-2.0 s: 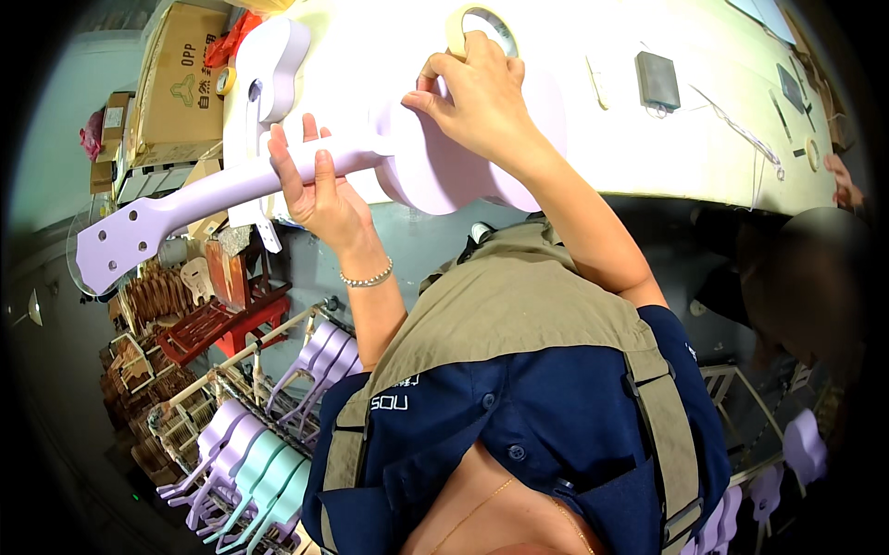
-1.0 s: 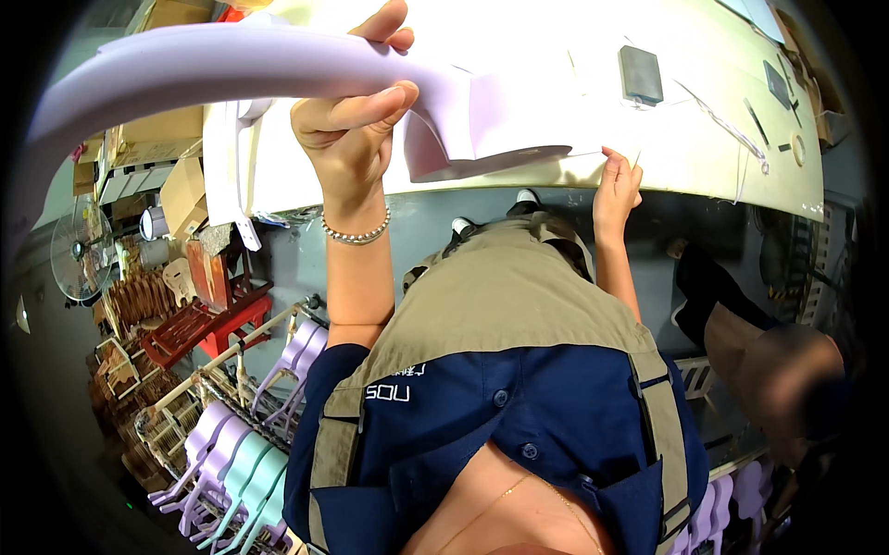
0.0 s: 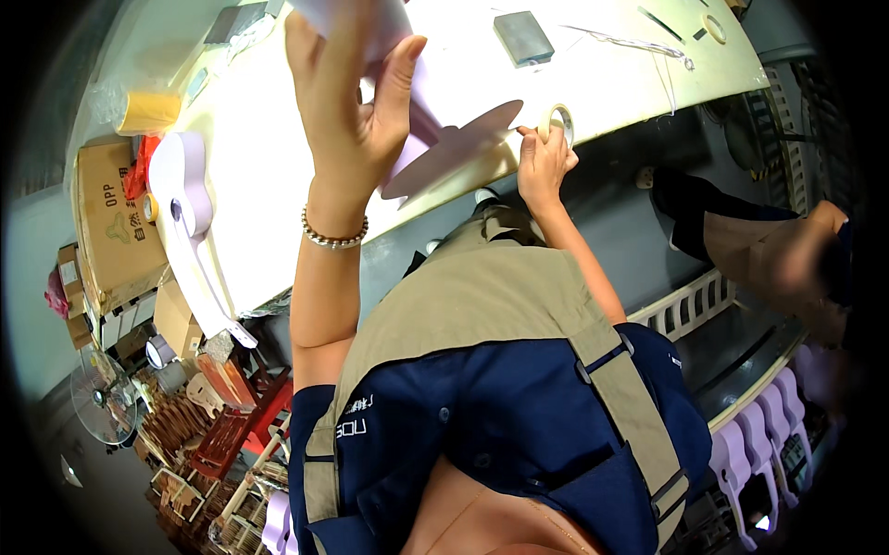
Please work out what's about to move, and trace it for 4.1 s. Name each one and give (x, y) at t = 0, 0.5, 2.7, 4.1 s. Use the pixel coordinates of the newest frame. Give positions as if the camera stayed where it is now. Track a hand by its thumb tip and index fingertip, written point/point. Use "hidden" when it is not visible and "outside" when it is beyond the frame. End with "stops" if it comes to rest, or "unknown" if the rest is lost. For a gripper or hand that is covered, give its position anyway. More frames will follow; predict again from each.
lilac ukulele: (414, 118) (279, 202) (282, 202) (251, 233)
roll of masking tape: (557, 126) (510, 135) (339, 49) (225, 203)
left hand: (418, 41)/outside (196, 241)/(212, 191) (230, 204)/(246, 176) (210, 230)/(161, 225)
right hand: (526, 136)/(520, 129) (476, 176)/(489, 146) (357, 46)/(340, 13) (281, 236)/(280, 219)

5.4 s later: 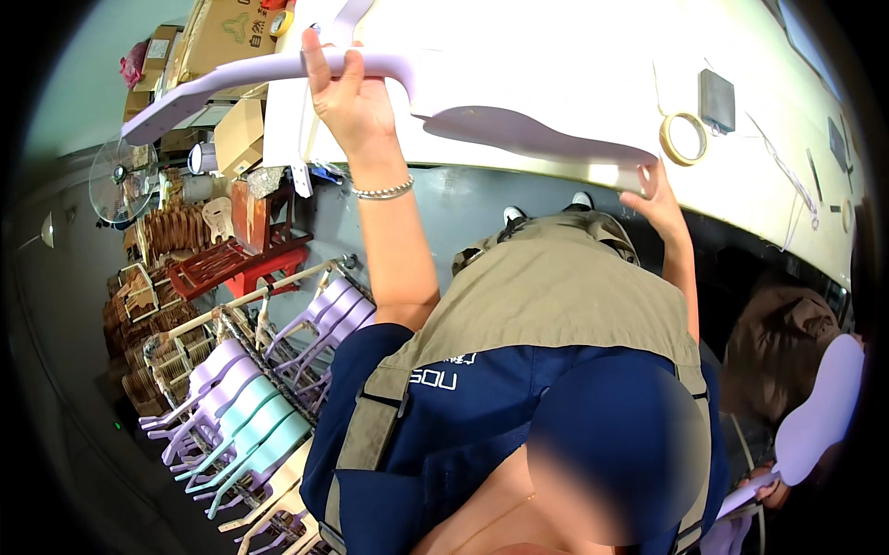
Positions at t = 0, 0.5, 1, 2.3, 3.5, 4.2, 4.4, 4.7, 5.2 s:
lilac ukulele: (431, 94) (499, 112) (499, 114) (587, 77) (524, 72) (526, 109) (533, 89) (518, 83) (497, 55)
roll of masking tape: (682, 137) (682, 137) (682, 137) (662, 13) outside hidden hidden (694, 82) (692, 145)
left hand: (357, 53)/(306, 32) (416, 67)/(275, 107) (411, 47)/(296, 57) (612, 39)/(616, 22) (498, 13)/outside (496, 35)/(512, 55) (511, 35)/(537, 8) (489, 31)/outside (457, 0)/outside
right hand: (625, 190)/(646, 142) (612, 199)/(619, 172) (617, 173)/(619, 148) (636, 43)/(646, 15) outside outside unknown

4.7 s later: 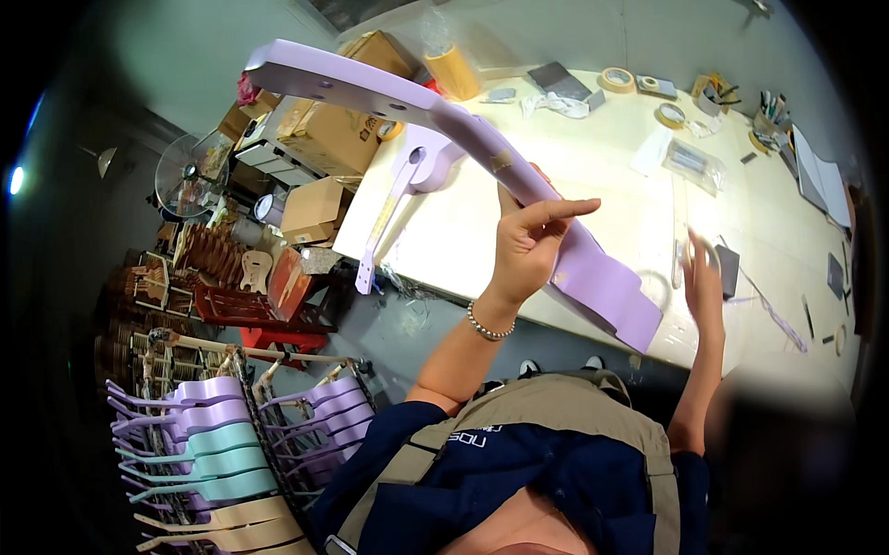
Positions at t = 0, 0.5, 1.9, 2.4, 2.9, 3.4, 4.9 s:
lilac ukulele: (578, 261) (568, 237) (587, 256) (576, 268) (511, 248) (449, 260) (466, 262)
roll of masking tape: (703, 258) (697, 313) stops
left hand: (568, 221)/(593, 205) (553, 190)/(543, 154) (496, 191)/(487, 154) (504, 205)/(503, 170) (486, 189)/(485, 160) (428, 194)/(416, 181) (410, 207)/(400, 181)
right hand: (688, 270)/(692, 235) (694, 331)/(686, 312) (682, 333)/(660, 317) (649, 336)/(621, 332) (650, 318)/(600, 325) (652, 310)/(606, 322) (628, 311)/(633, 313)

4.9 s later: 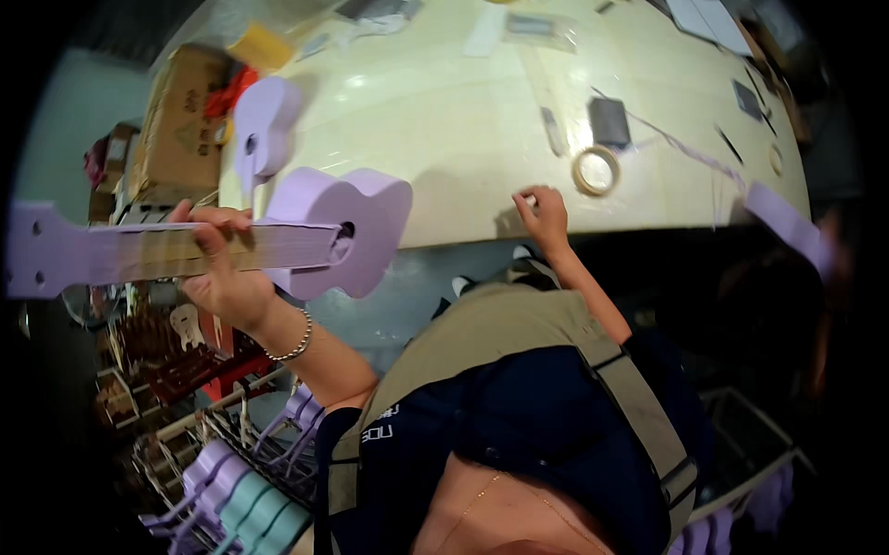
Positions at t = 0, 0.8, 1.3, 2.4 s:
lilac ukulele: (285, 243) (400, 148) (349, 124) (355, 150)
roll of masking tape: (596, 171) (519, 120) (443, 110) (456, 51)
left hand: (199, 226)/(190, 202) (429, 120)/(424, 80) (415, 133)/(409, 128) (367, 142)/(360, 105)
right hand: (519, 198)/(525, 198) (521, 152)/(518, 136) (442, 135)/(439, 111) (415, 99)/(421, 96)

